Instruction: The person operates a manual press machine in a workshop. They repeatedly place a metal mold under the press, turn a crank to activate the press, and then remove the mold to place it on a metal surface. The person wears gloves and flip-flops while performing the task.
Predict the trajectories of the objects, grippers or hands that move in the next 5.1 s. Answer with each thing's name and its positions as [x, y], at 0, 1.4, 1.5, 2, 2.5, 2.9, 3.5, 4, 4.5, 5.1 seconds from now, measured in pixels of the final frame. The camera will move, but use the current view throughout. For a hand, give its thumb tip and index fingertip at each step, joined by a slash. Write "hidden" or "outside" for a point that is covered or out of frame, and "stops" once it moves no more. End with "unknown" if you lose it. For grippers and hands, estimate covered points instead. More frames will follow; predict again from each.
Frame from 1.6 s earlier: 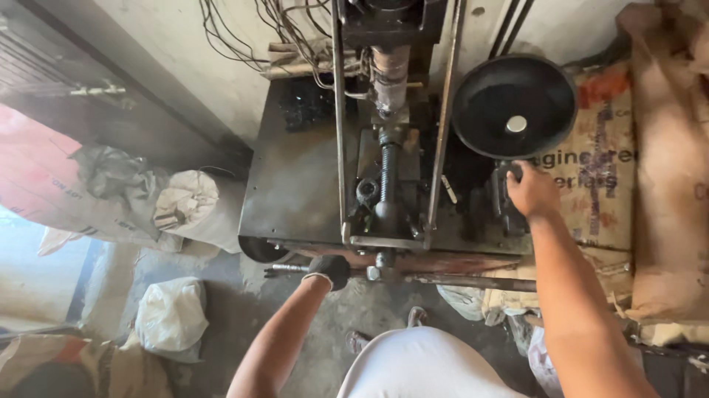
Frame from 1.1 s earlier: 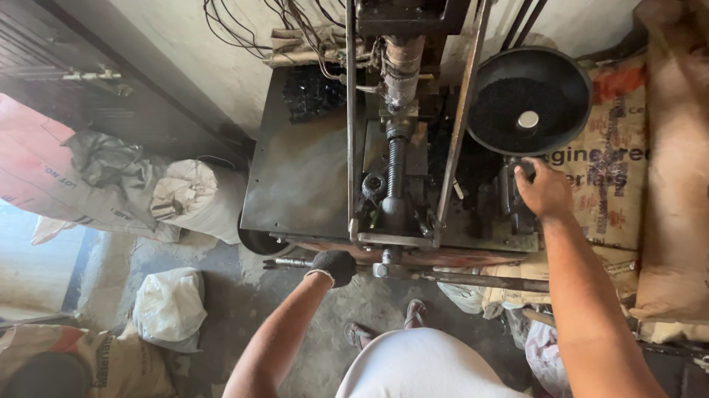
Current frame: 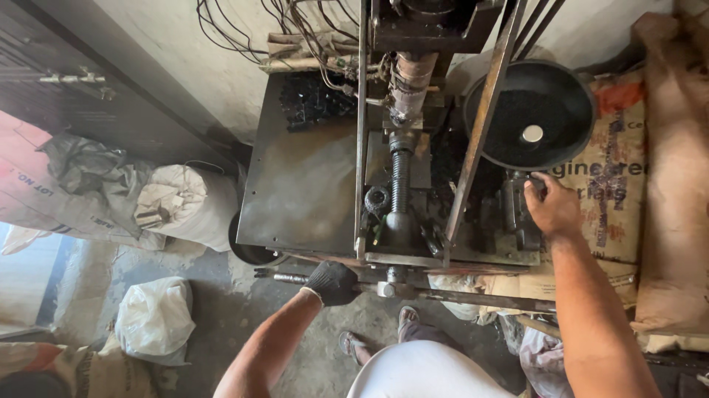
long steel crank bar: [393, 290] [400, 282] [401, 284] [405, 286] [407, 265] [413, 274] [411, 296] [415, 301] [426, 294] [447, 309]
black-handled control lever: [536, 186] [541, 192] [540, 188] [547, 196] [548, 241] [551, 253] hidden hidden [544, 228] [544, 228]
left hand: [359, 289]/[347, 288] [360, 289]/[354, 284] [361, 287]/[353, 284] [361, 281]/[350, 281] [362, 274]/[356, 268] [340, 283]/[331, 278] [312, 273]/[315, 272] [313, 273]/[316, 269] [311, 272]/[303, 274] [351, 280]/[351, 278]
right hand: [526, 184]/[535, 173] [537, 180]/[537, 174] [541, 177]/[537, 172] [553, 172]/[545, 168] [543, 232]/[551, 215] [552, 231]/[561, 220] [472, 145]/[474, 140] [501, 91]/[506, 85] [640, 264]/[618, 263] [542, 311]/[538, 313]

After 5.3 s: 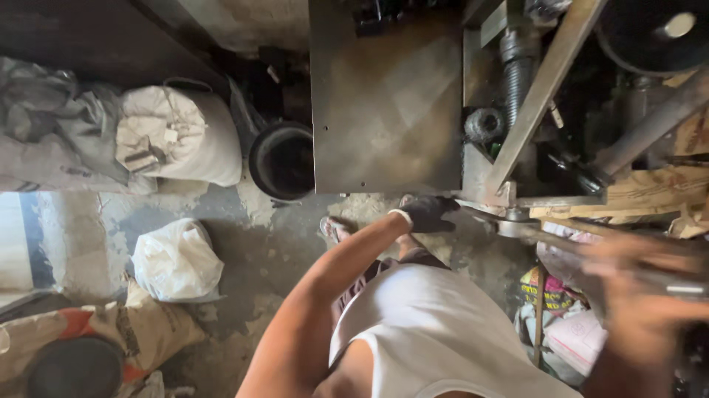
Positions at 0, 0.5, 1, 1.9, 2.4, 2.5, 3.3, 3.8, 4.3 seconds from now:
metal mold top half: hidden hidden hidden [491, 27] [428, 68] [407, 96] [425, 115] [420, 135] [368, 149]
metal mold base with cavities: hidden hidden hidden [476, 50] [416, 88] [397, 116] [420, 135] [418, 153] [402, 143]
left hand: [453, 227]/[456, 207] [391, 186]/[396, 177] [396, 190]/[401, 184] [498, 31]/outside [414, 88]/[403, 51] [401, 121]/[384, 83] [433, 146]/[415, 90] [427, 165]/[443, 103] [376, 178]/[359, 115]
right hand: [538, 261]/[544, 245] [428, 210]/[430, 201] outside/[697, 219] [526, 36]/[522, 38] [546, 140]/[550, 128] [541, 159]/[543, 149] [550, 157]/[552, 159] [553, 151]/[552, 155] [441, 155]/[441, 151]

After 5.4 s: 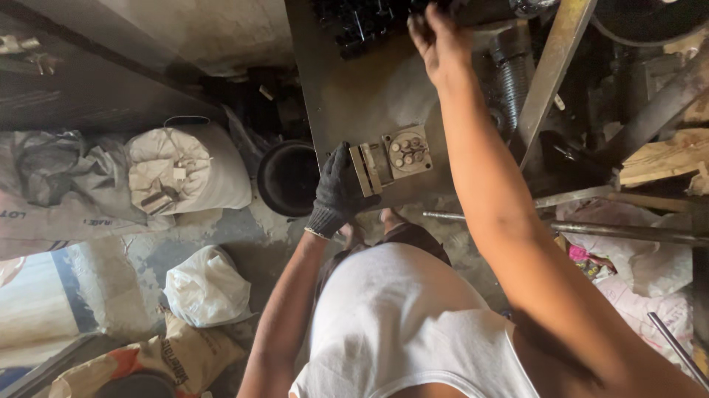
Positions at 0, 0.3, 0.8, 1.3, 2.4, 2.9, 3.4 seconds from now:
metal mold top half: [370, 168] [372, 167] [367, 169] [387, 168] [472, 23] [478, 35] [484, 32]
metal mold base with cavities: [407, 151] [408, 150] [399, 162] [396, 169] [466, 35] [473, 46] [478, 46]
left hand: [378, 200]/[342, 146] [381, 199]/[345, 147] [378, 199]/[366, 172] [380, 200]/[372, 147] [465, 47]/[446, 5] [468, 55]/[445, 30] [469, 49]/[457, 47]
right hand: [432, 11]/[436, 5] [419, 144]/[416, 111] [421, 195]/[394, 149] [417, 186]/[424, 145] [564, 152]/[568, 146] [553, 159]/[563, 154] [561, 161]/[572, 183]

